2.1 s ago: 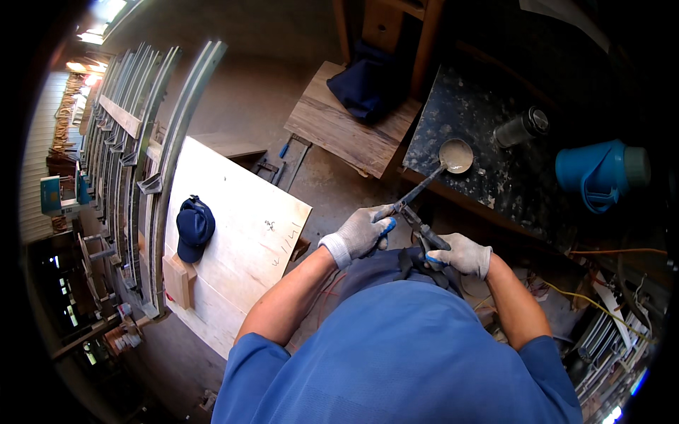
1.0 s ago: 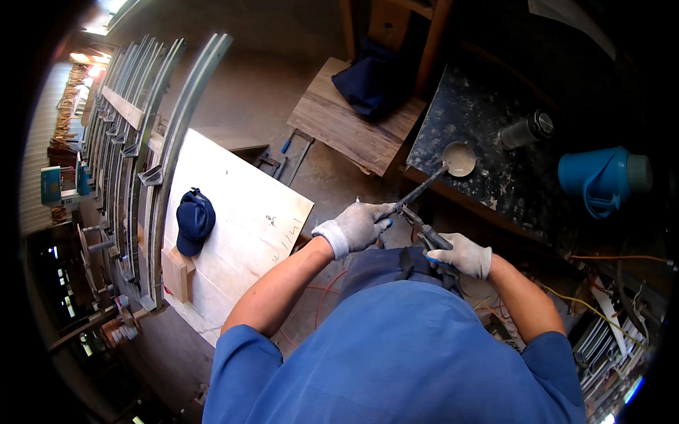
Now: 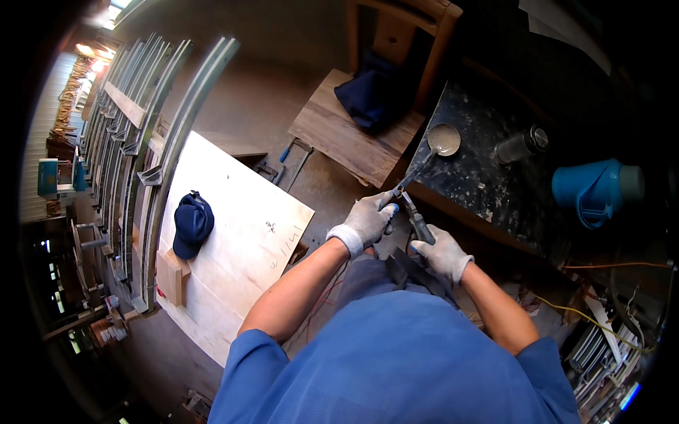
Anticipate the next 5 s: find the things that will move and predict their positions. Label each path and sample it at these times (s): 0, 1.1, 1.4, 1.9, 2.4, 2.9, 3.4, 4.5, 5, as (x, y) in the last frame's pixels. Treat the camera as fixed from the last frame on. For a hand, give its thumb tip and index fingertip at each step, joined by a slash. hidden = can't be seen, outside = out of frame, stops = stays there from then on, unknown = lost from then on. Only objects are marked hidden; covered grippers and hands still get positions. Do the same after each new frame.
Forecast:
metal ladle: (426, 161) (441, 180) (443, 182) (454, 186) (441, 203) (449, 192) (445, 181) (446, 168) (445, 171)
metal pliers: (417, 219) (428, 221) (421, 226) (418, 227) (427, 235) (442, 201) (447, 189) (443, 180) (441, 183)
left hand: (395, 208)/(397, 194) (399, 213)/(399, 203) (397, 215)/(396, 205) (398, 217)/(394, 210) (390, 223)/(387, 214) (400, 235)/(398, 219) (403, 236)/(401, 223) (398, 225)/(399, 218) (396, 228)/(398, 222)
right hand: (414, 243)/(417, 240) (424, 245)/(431, 244) (419, 246)/(428, 243) (415, 242)/(422, 234) (434, 252)/(437, 231) (426, 201)/(425, 208) (427, 191)/(428, 191) (421, 179)/(428, 187) (420, 184)/(427, 190)

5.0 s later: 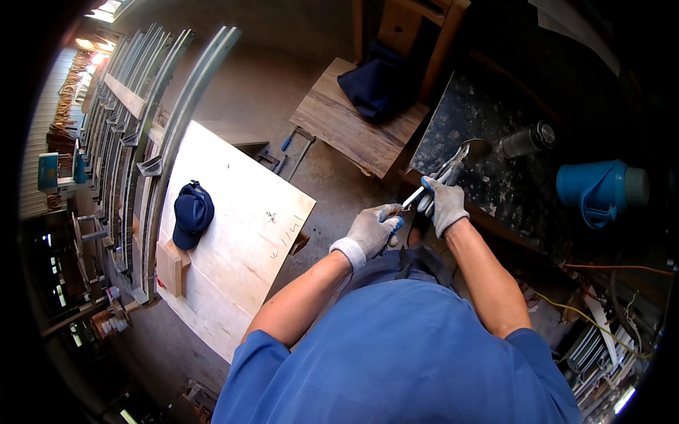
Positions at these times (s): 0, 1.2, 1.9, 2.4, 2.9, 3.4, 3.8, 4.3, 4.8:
metal ladle: (450, 163) (442, 176) (436, 185) (435, 194) (420, 194) (404, 194) (399, 190) (392, 185) (382, 190)
metal pliers: (446, 176) (418, 222) (418, 219) (415, 224) (415, 223) (402, 216) (395, 215) (388, 215) (383, 212)
long thin wire: hidden (240, 300) (286, 248) (289, 237) (294, 225) (282, 207) (275, 199) (269, 196) (262, 185)
left hand: (399, 220)/(401, 213) (386, 231)/(384, 200) (384, 209)/(381, 200) (382, 231)/(382, 196) (384, 208)/(381, 207) (373, 196)/(369, 194) (366, 190)/(363, 189) (361, 188)/(356, 187) (357, 183)/(353, 182)
right hand: (424, 175)/(431, 182) (423, 241)/(430, 256) (425, 231)/(425, 247) (421, 238)/(417, 252) (427, 232)/(418, 248) (417, 228)/(397, 244) (412, 224)/(384, 243) (398, 224)/(382, 243) (385, 226)/(377, 242)

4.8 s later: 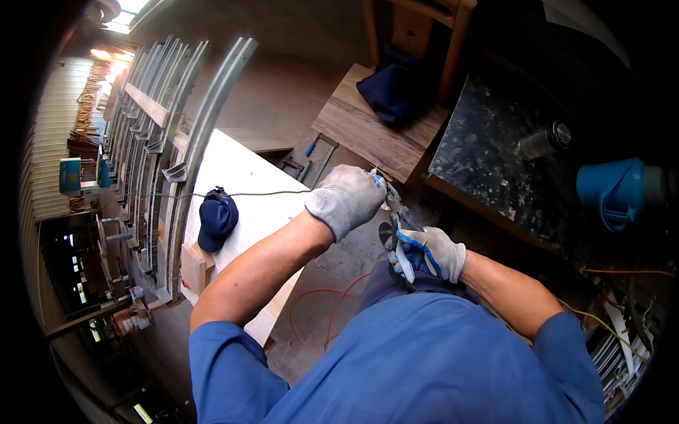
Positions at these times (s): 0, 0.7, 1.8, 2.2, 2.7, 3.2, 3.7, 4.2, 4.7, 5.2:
metal ladle: (398, 195) (383, 202) hidden hidden (397, 188) (401, 195) (409, 176) (400, 179) (399, 173) (417, 151)
metal pliers: (400, 217) (407, 216) (388, 208) (389, 206) (392, 207) (395, 212) (406, 209) (393, 220) (401, 216) (442, 185)
long thin wire: (282, 192) (271, 216) (278, 227) (278, 227) (278, 228) (278, 225) (259, 260) (236, 278) (365, 214) (372, 209)
left hand: (374, 188)/(371, 188) (353, 189)/(355, 190) (365, 189)/(363, 185) (362, 188)/(362, 183) (361, 192)/(364, 184) (361, 196)/(373, 183) (374, 197)/(370, 212) (349, 216)/(345, 233) (346, 231)/(354, 237) (361, 227)/(376, 232)
right hand: (402, 231)/(394, 247) (421, 229)/(405, 243) (397, 216)/(384, 231) (396, 218)/(386, 231) (396, 226)/(384, 234) (399, 228)/(387, 237) (414, 234)/(410, 234) (398, 248)/(400, 244) (411, 246)/(416, 246) (444, 205)/(428, 207)

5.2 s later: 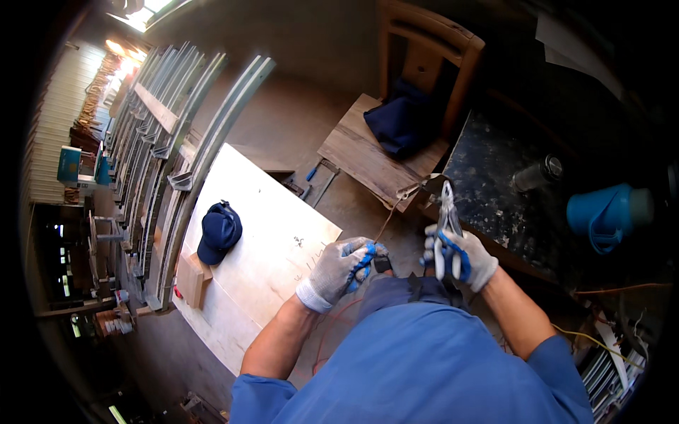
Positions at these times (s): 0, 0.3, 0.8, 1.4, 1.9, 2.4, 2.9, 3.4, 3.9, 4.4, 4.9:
metal ladle: (424, 181) (445, 166) (456, 180) (460, 175) (473, 209) (463, 196) (471, 197) (450, 186) (465, 182) (458, 188) (445, 181)
metal pliers: (448, 212) (453, 188) (463, 192) (460, 192) (502, 218) (507, 215) (507, 224) stops
long thin wire: (381, 232) (402, 250) (416, 244) (409, 247) (412, 247) (405, 234) (411, 252) (426, 258) (425, 251) (423, 255) (417, 248)
left hand: (371, 248)/(383, 254) (387, 265)/(400, 273) (405, 263)/(408, 253) (399, 262)/(407, 258) (408, 256)/(415, 259) (395, 242)/(407, 246) (403, 264)/(413, 265) (415, 269)/(421, 260) (420, 264)/(422, 256) (420, 264)/(416, 278) (413, 257)/(408, 269)
right hand: (446, 231)/(430, 233) (439, 187)/(429, 186) (438, 198)/(443, 200) (438, 204)/(446, 200) (496, 233)/(511, 218) (506, 230)/(523, 212) (442, 204)/(432, 214) (433, 207)/(432, 225) (440, 202)/(436, 215) (440, 201)/(433, 218) (432, 189)/(425, 208)

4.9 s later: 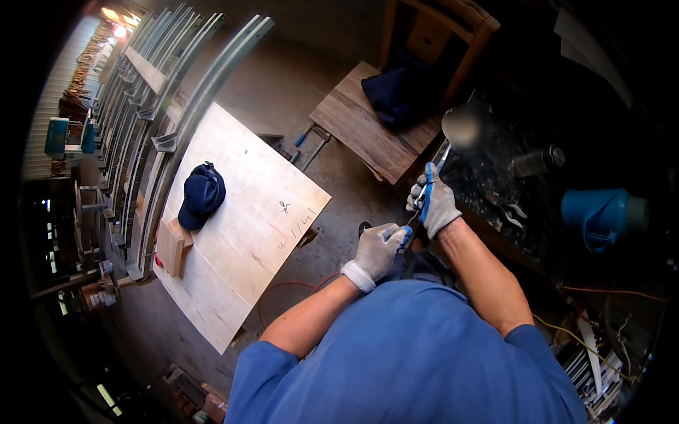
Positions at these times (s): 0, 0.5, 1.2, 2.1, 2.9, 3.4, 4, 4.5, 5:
metal ladle: (445, 155) (454, 139) (453, 146) (451, 152) (465, 144) (458, 144) (470, 148) (462, 145) (463, 147)
right hand: (431, 161)/(422, 180) (430, 165)/(423, 183) (428, 166)/(423, 183) (425, 172)/(428, 188) (437, 164)/(436, 180) (436, 166)/(433, 183) (445, 167)/(439, 181) (438, 163)/(435, 181) (439, 167)/(436, 182)

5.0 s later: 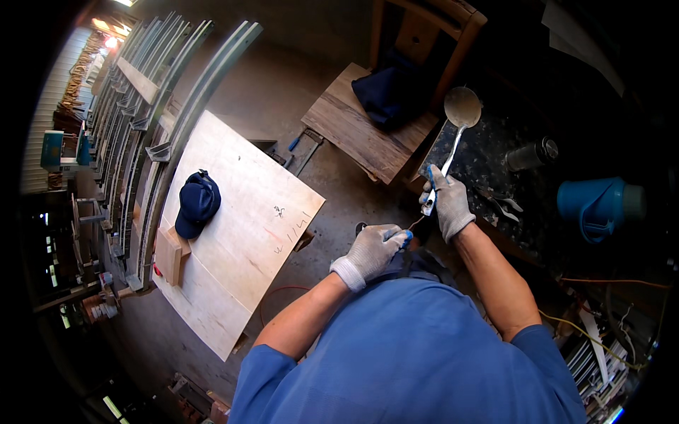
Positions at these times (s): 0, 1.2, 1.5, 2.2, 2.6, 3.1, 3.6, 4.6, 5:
metal ladle: (455, 144) (451, 152) (448, 159) (456, 164) (459, 167) (467, 176) stops
metal pliers: (500, 202) (500, 202) (500, 202) (500, 202) (500, 202) (500, 202) (494, 209) (451, 224) (444, 225)
long thin wire: (413, 225) (414, 225) (415, 225) (417, 230) (421, 226) (428, 225) (424, 219) (300, 281) (321, 274)
left hand: (407, 235)/(400, 243) (407, 235)/(401, 243) (409, 235)/(404, 241) (409, 241)/(408, 243) (413, 237)/(412, 237) (419, 234)/(418, 229) (416, 228)/(412, 223) (412, 219)/(407, 220) (412, 226)/(409, 222)
right hand: (431, 165)/(429, 180) (430, 170)/(428, 186) (431, 175)/(427, 190) (438, 179)/(432, 196) (442, 179)/(436, 194) (480, 205)/(491, 196) (494, 232)/(492, 221) (450, 247)/(456, 246) (439, 251)/(451, 253)

